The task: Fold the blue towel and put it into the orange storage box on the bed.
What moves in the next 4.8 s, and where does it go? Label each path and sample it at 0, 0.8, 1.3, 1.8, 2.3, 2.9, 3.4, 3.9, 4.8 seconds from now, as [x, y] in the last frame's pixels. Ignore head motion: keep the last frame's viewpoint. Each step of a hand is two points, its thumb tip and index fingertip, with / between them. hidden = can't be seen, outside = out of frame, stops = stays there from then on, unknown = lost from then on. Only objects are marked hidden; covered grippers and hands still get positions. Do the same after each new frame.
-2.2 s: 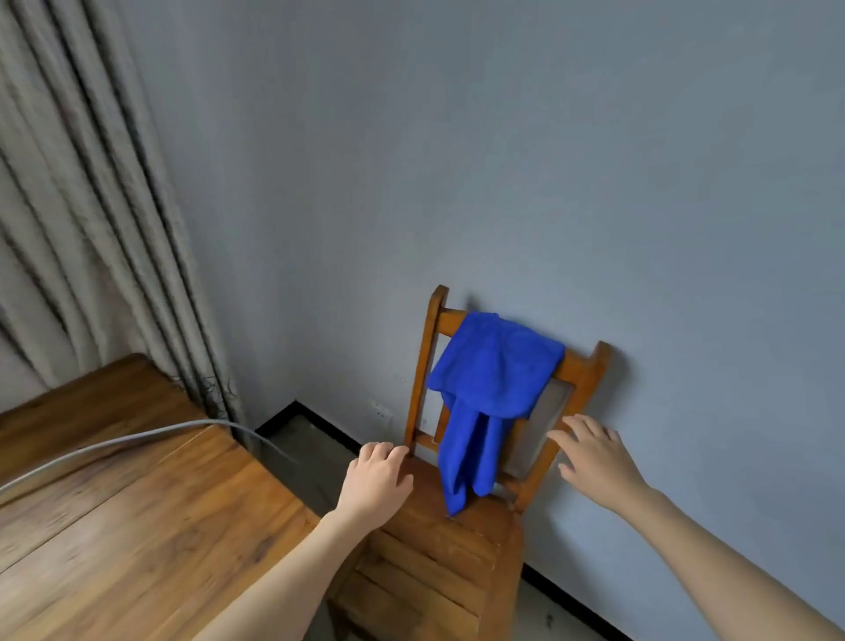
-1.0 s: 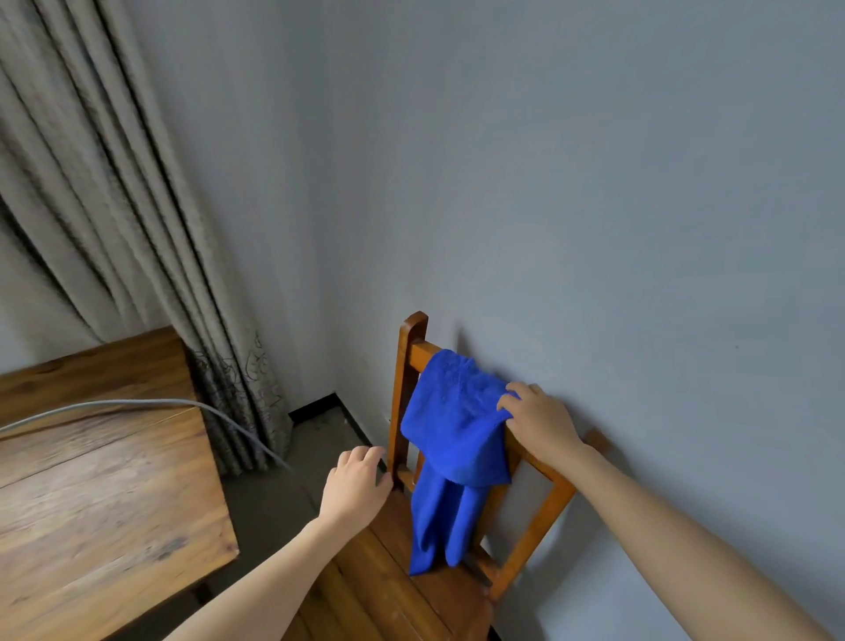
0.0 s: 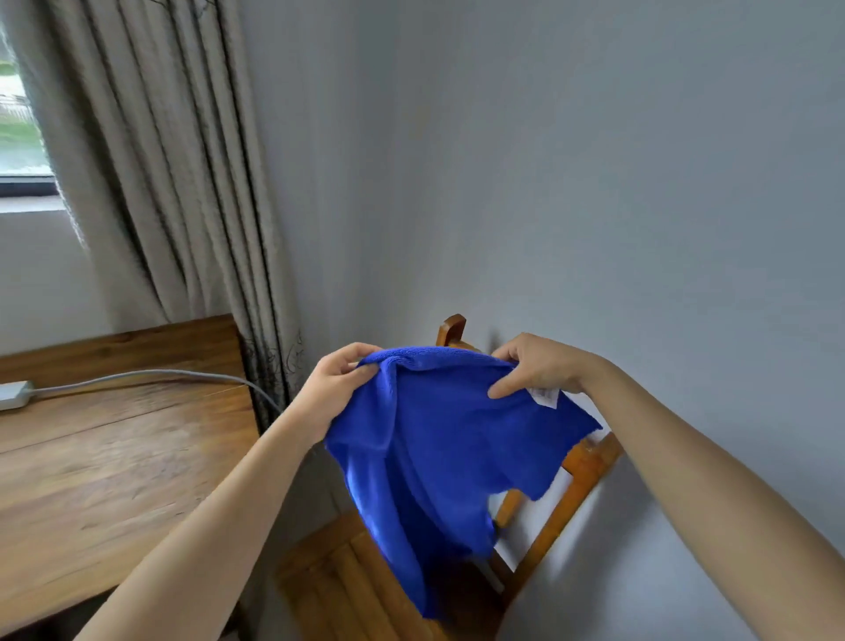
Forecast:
blue towel with white tag: [442, 443] [359, 455] [314, 356] [380, 428] [408, 612] outside outside outside outside
left hand: [377, 366]/[391, 363] [252, 392]/[247, 364] [207, 261]/[215, 253] [280, 461]/[301, 445] outside outside outside outside outside
right hand: [487, 392]/[481, 392] [366, 309]/[374, 317] [395, 210]/[393, 211] [458, 369]/[465, 374] [530, 619]/[548, 617] outside outside outside outside

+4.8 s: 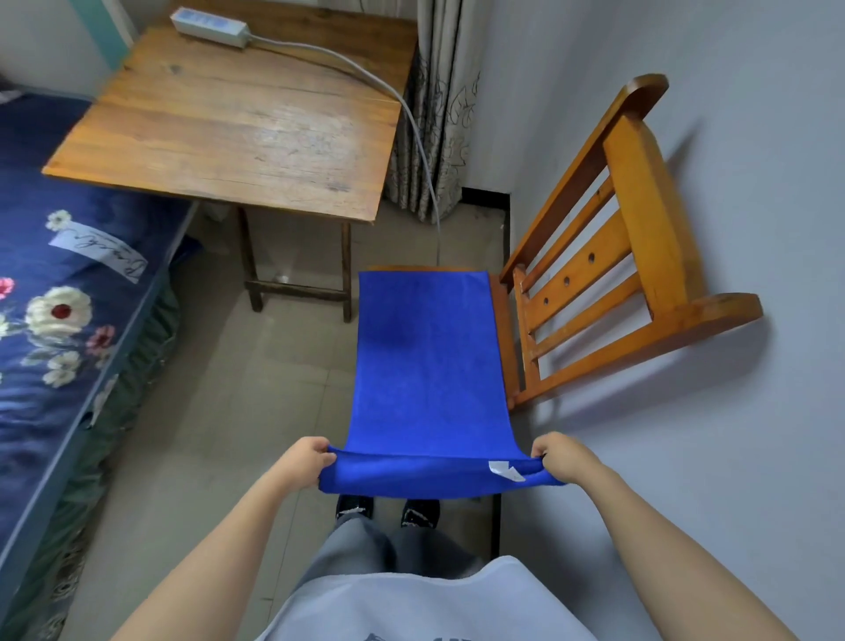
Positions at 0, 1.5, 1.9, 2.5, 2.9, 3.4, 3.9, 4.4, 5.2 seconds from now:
blue towel with white tag: [430, 383] [425, 321] [427, 321] [424, 320] [424, 316] [422, 313] [423, 319] [417, 296] [406, 277]
left hand: [324, 459]/[322, 460] [360, 264]/[366, 270] [365, 262]/[370, 268] [366, 245]/[359, 248] [362, 255]/[367, 252] [357, 264]/[366, 258] [356, 272]/[363, 269] [344, 258]/[350, 252] [329, 298]/[329, 292]
right hand: [557, 461]/[542, 470] [486, 263]/[486, 268] [479, 265]/[482, 267] [478, 273]/[469, 261] [485, 268]/[483, 264] [475, 269]/[467, 258] [476, 267]/[477, 267] [488, 263]/[486, 248] [484, 299]/[493, 289]

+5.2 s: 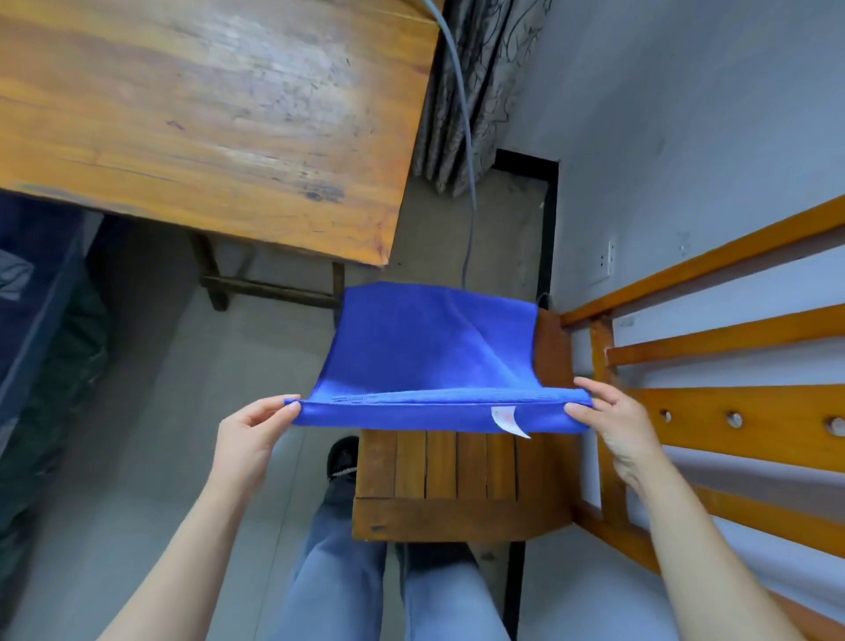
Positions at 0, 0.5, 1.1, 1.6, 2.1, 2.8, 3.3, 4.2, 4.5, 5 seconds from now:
blue towel with white tag: [436, 363] [438, 408] [496, 310] [460, 429] [442, 453] [442, 445] [447, 415] [463, 410] [456, 410] [476, 409]
left hand: [304, 406]/[304, 399] [308, 443]/[312, 438] [308, 255]/[309, 244] [304, 422]/[319, 422] [341, 400]/[339, 395] [396, 422]/[396, 396] [424, 405]/[420, 368] [422, 462]/[429, 430] [407, 461]/[416, 428] [409, 471]/[422, 440]
right hand: [562, 405]/[571, 378] [554, 458]/[561, 453] [749, 283]/[744, 274] [589, 436]/[591, 440] [547, 427]/[546, 430] [501, 438]/[496, 438] [514, 404]/[524, 380] [550, 431]/[553, 431] [542, 443]/[556, 445] [576, 424]/[582, 429]

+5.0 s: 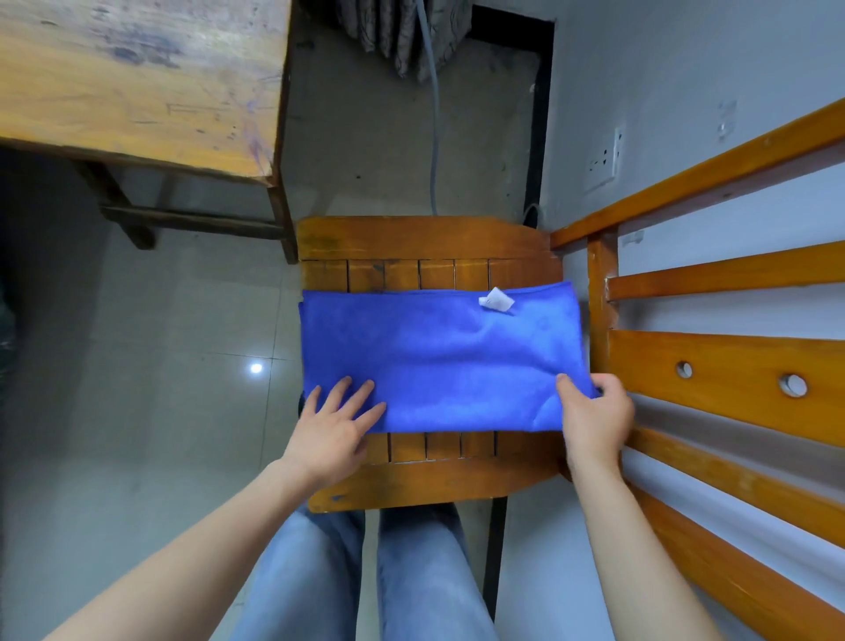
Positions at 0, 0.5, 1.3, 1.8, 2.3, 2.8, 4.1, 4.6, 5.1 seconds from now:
blue towel with white tag: [442, 361] [433, 350] [420, 371] [415, 360] [416, 345] [453, 351] hidden hidden hidden
left hand: [366, 436]/[382, 397] [372, 389]/[368, 362] [365, 382]/[352, 366] [400, 480]/[404, 397] [373, 422]/[392, 391] [387, 448]/[415, 400] unknown
right hand: [565, 375]/[573, 380] [435, 394]/[443, 393] [413, 356]/[383, 322] [478, 431]/[447, 397] [466, 396]/[451, 389] [529, 423]/[509, 389] unknown

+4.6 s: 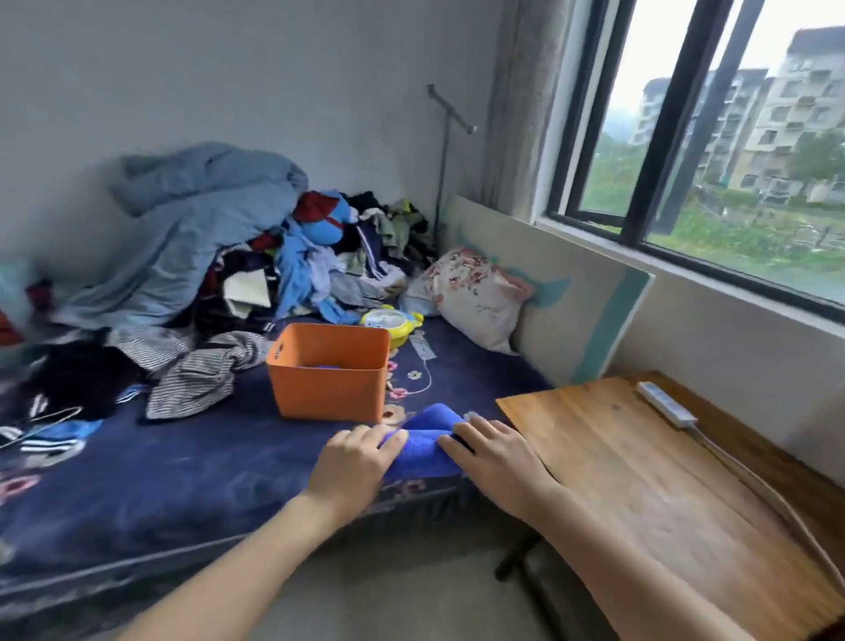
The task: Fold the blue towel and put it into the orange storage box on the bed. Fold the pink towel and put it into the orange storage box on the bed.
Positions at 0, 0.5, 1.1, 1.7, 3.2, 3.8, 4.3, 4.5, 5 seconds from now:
blue towel with white tag: [425, 444] [163, 498] [202, 463] [295, 356] [303, 376] [306, 369] stops
left hand: [381, 476]/[402, 432] [93, 589]/[110, 502] [143, 540]/[175, 468] [263, 404]/[282, 361] [282, 392]/[293, 386] [286, 379]/[289, 381] [303, 329]/[306, 323] [315, 319]/[316, 312] [306, 342]/[296, 335]
right hand: [467, 452]/[448, 437] [234, 510]/[192, 489] [247, 477]/[222, 463] [323, 369]/[307, 352] [310, 406]/[316, 404] [339, 367]/[341, 369] [365, 331]/[368, 332] [376, 320]/[377, 318] [367, 312]/[363, 309]

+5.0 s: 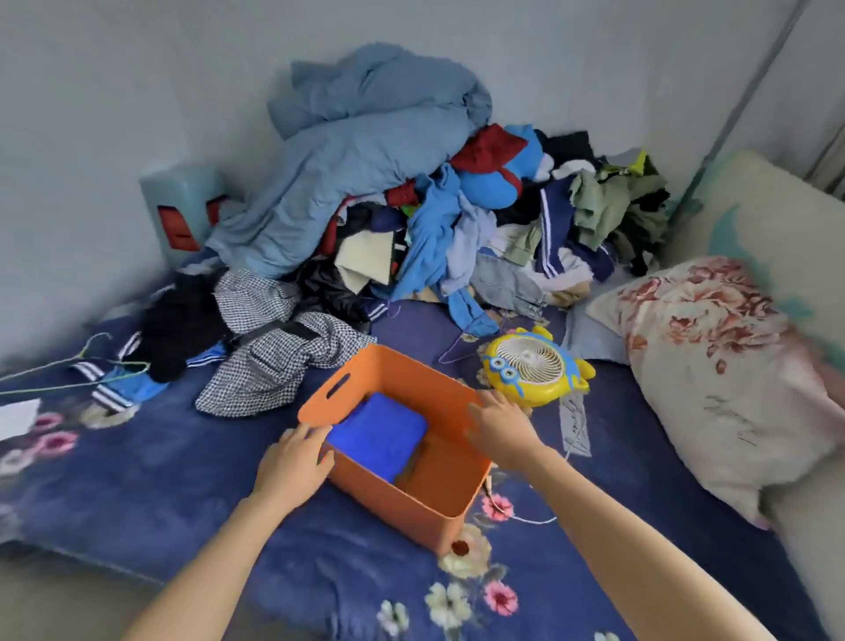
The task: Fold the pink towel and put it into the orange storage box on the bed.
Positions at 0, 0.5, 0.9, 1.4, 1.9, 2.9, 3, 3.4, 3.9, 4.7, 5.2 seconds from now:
left hand: [331, 447]/[327, 419] outside unknown
right hand: [463, 421]/[463, 402] [197, 546]/[177, 522] outside unknown

